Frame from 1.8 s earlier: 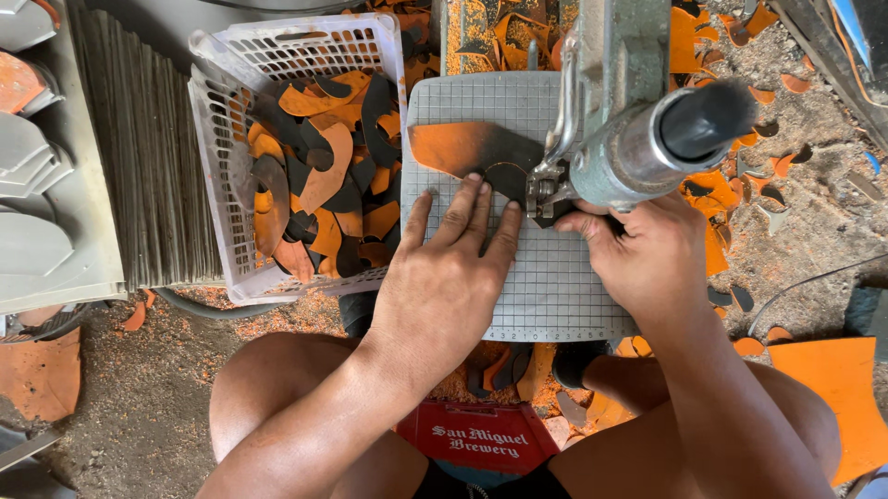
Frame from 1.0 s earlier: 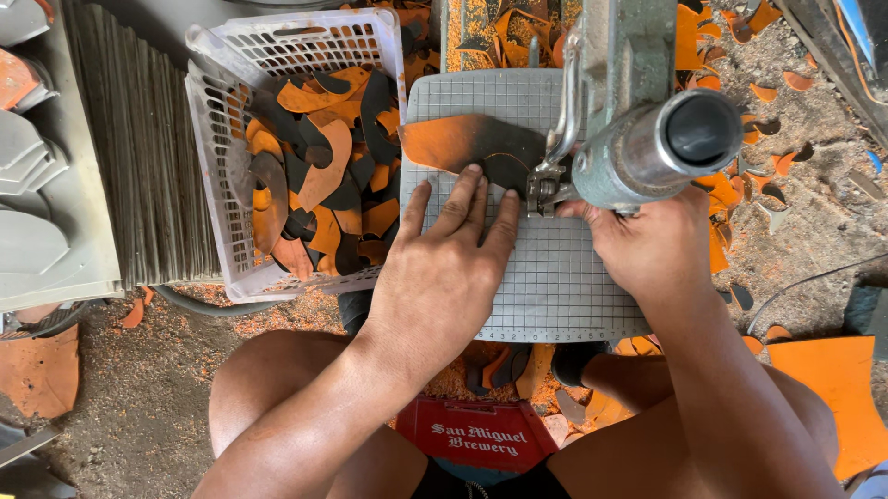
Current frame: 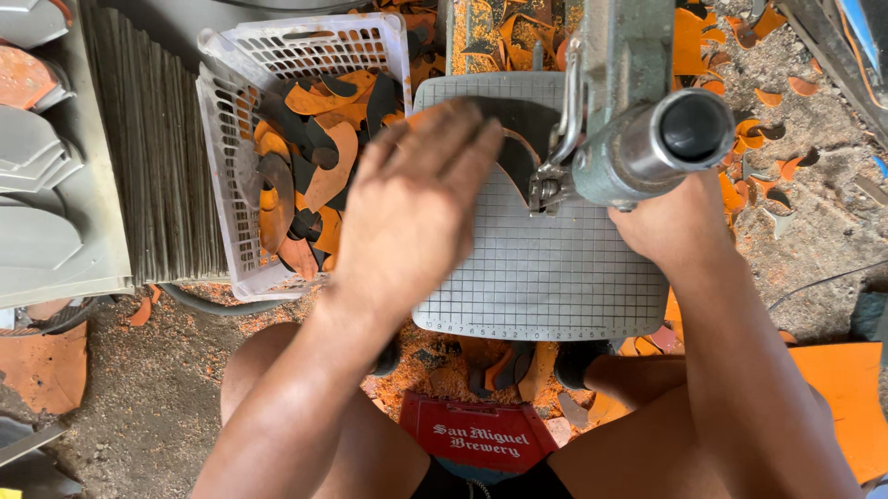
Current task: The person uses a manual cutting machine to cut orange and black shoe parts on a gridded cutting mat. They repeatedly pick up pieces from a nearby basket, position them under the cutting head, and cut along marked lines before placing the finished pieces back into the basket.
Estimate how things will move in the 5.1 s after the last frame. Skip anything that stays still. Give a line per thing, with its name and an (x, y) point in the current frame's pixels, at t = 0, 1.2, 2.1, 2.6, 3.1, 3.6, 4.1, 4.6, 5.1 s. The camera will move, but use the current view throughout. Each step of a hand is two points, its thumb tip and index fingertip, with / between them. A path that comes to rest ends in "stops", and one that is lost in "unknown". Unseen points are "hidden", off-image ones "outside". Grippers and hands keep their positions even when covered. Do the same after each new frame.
orange-and-black curved shoe part: (499, 114) (334, 156) stops
black shoe part with hole: hidden hidden (607, 272) (557, 263) (533, 242) (530, 234) (539, 232) (545, 229) (549, 225)
left hand: (455, 183)/(482, 119) (363, 217)/(307, 155) (447, 221)/(411, 199) (512, 336)/(495, 270) (479, 258)/(493, 196) (474, 245)/(497, 189) (488, 257)/(497, 194) (499, 262)/(498, 202) (510, 265)/(504, 204)
right hand: (596, 174)/(613, 151) (490, 324)/(488, 296) (645, 305)/(655, 252) (615, 287)/(596, 244) (584, 294)/(571, 261) (568, 281)/(566, 250) (609, 251)/(584, 232) (623, 231)/(602, 211) (607, 218)/(615, 193)

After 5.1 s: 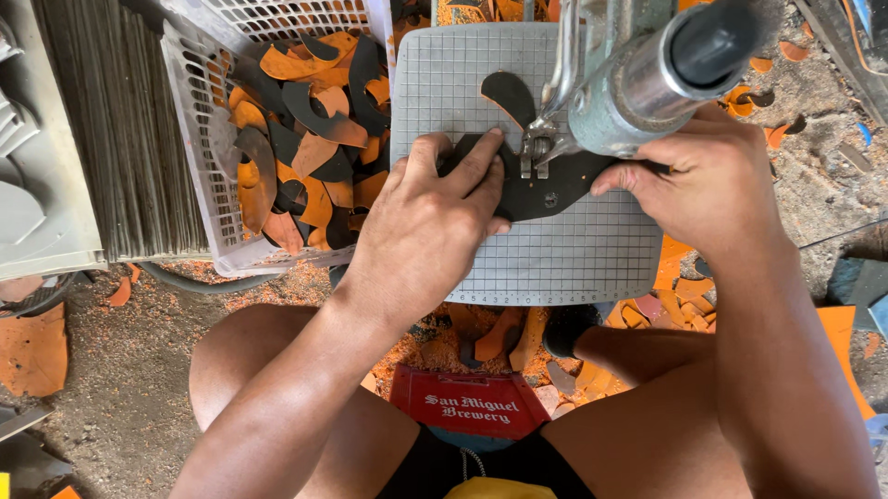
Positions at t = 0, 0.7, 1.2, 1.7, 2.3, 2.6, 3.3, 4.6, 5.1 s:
black shoe part with hole: (541, 187) (537, 188) (530, 190) (524, 197) (534, 186) (535, 180) (530, 165) (516, 138) (513, 133)
left hand: (501, 230)/(495, 166) (526, 230)/(498, 168) (526, 248)/(496, 173) (502, 264)/(497, 184) (539, 260)/(506, 182) (549, 252)/(509, 179) (519, 268)/(508, 186) (501, 228)/(501, 177) (487, 217)/(499, 179)
right hand: (599, 180)/(608, 153) (634, 115)/(630, 108) (562, 217)/(575, 179) (558, 198)/(570, 166) (563, 171)/(571, 152) (568, 163)/(574, 150) (546, 213)/(559, 183) (538, 243)/(555, 209) (542, 238)/(556, 202)

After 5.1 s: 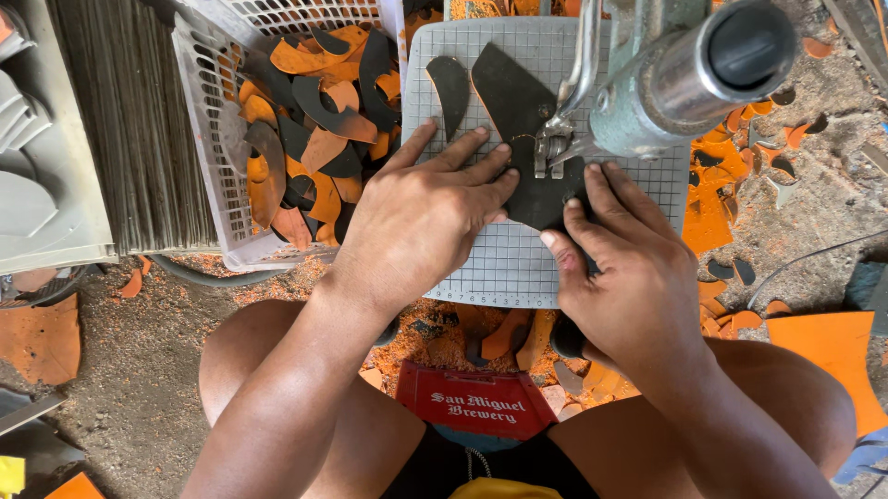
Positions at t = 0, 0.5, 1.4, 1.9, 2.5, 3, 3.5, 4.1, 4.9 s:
black shoe part with hole: (527, 132) (525, 122) (509, 118) (504, 109) (499, 103) (495, 96) (488, 91) (479, 62) (288, 186)
black rounded offcut: hidden hidden hidden hidden hidden hidden hidden (518, 128) (493, 155)
left hand: (499, 217)/(511, 178) (509, 217)/(509, 177) (520, 213)/(508, 174) (524, 206)/(509, 168) (522, 196)/(505, 160) (527, 188)/(502, 152) (528, 180)/(499, 148) (520, 177)/(498, 138) (499, 182)/(498, 102)
right hand: (555, 239)/(570, 203) (572, 227)/(579, 195) (580, 204)/(584, 165) (584, 194)/(585, 160) (585, 178)/(589, 151) (578, 164)/(597, 135) (587, 148)/(606, 124) (606, 117)/(590, 97) (709, 124)/(719, 65)

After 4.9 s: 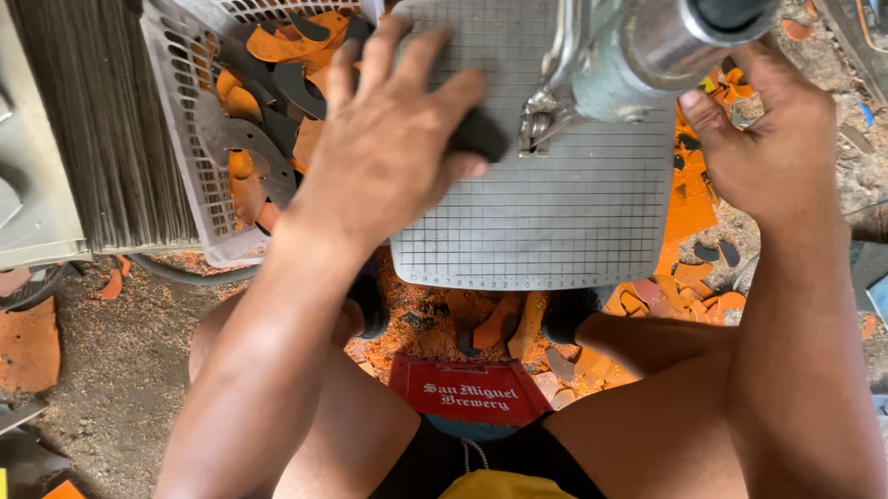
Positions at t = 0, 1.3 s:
left hand: (484, 162)/(481, 79) (474, 319)/(458, 280)
right hand: (694, 97)/(703, 35) (736, 285)/(723, 238)

